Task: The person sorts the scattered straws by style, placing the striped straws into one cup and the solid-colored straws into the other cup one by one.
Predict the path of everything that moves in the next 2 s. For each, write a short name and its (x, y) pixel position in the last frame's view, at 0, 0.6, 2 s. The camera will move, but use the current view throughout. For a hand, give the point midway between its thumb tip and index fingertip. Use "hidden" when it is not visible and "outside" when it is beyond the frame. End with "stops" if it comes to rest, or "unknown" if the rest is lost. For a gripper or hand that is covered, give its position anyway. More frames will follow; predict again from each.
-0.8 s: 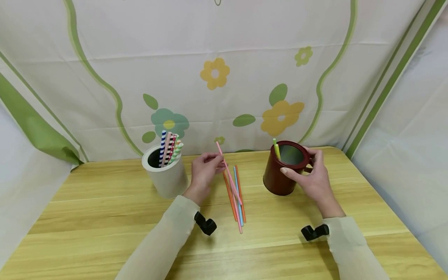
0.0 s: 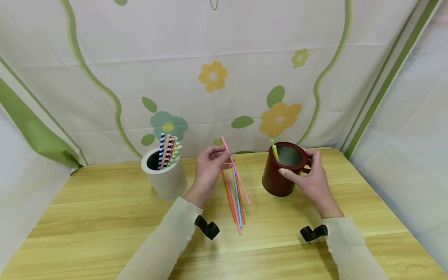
pink plastic straw: (236, 170) (241, 155) (255, 144)
left hand: (229, 151) (231, 141) (245, 136)

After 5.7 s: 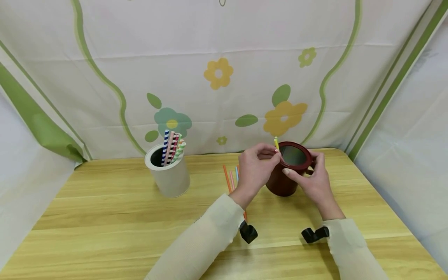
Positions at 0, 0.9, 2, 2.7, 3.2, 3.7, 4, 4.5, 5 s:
orange plastic straw: (228, 180) (228, 180) (228, 180) (231, 194) (229, 193) (227, 193) (228, 194) (228, 193) (225, 190)
left hand: (282, 153) (266, 156) (228, 178) (229, 180) (228, 183) (227, 183) (228, 181) (227, 178) (224, 175)

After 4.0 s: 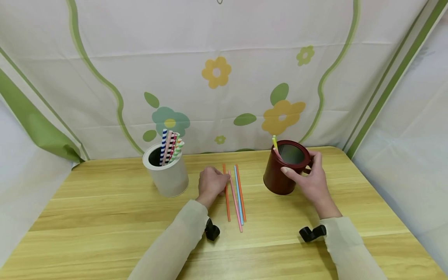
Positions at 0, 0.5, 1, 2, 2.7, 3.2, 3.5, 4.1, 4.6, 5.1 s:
orange plastic straw: (227, 193) (226, 192) (223, 189) (227, 175) (234, 169) (238, 160) (241, 151) (250, 134) (263, 142) (271, 145)
left hand: (226, 180) (225, 177) (222, 174) (222, 162) (227, 156) (230, 149) (232, 141) (241, 128) (258, 136) (272, 143)

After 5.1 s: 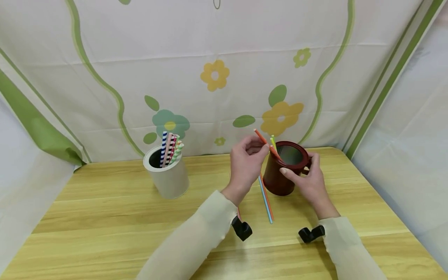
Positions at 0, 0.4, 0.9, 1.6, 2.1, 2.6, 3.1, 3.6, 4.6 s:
orange plastic straw: (269, 145) (273, 149) (274, 150) stops
pink plastic straw: (239, 212) (239, 212) (239, 212) (239, 212) (239, 212) (239, 212) (239, 212) (239, 212) (233, 202)
left hand: (270, 144) (276, 149) (276, 150) (277, 150) (276, 150) (262, 154) (239, 171) (233, 180) (235, 185)

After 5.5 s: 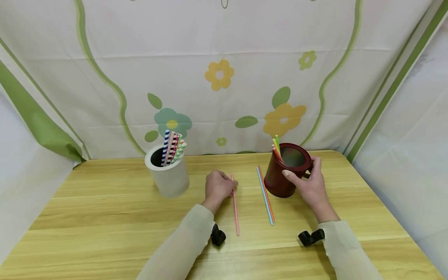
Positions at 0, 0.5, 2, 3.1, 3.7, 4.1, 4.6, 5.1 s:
pink plastic straw: (234, 205) (235, 204) (234, 205) (232, 200) (232, 198) (234, 195) (243, 181) (245, 169)
left hand: (234, 186) (235, 187) (234, 183) (230, 180) (228, 177) (228, 174) (231, 163) (231, 151)

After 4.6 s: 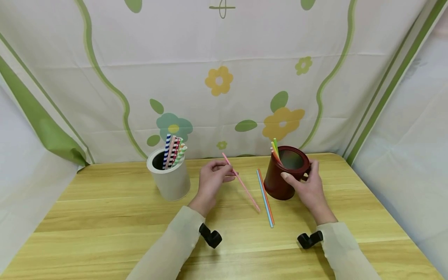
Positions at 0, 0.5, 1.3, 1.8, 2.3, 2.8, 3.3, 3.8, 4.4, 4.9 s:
pink plastic straw: (241, 182) (242, 170) (245, 155) (248, 149) (252, 143) (261, 146) (269, 151) (274, 154) (277, 157) (278, 158)
left hand: (231, 166) (230, 154) (231, 142) (233, 137) (238, 133) (251, 138) (264, 144) (274, 151) (277, 157) (279, 158)

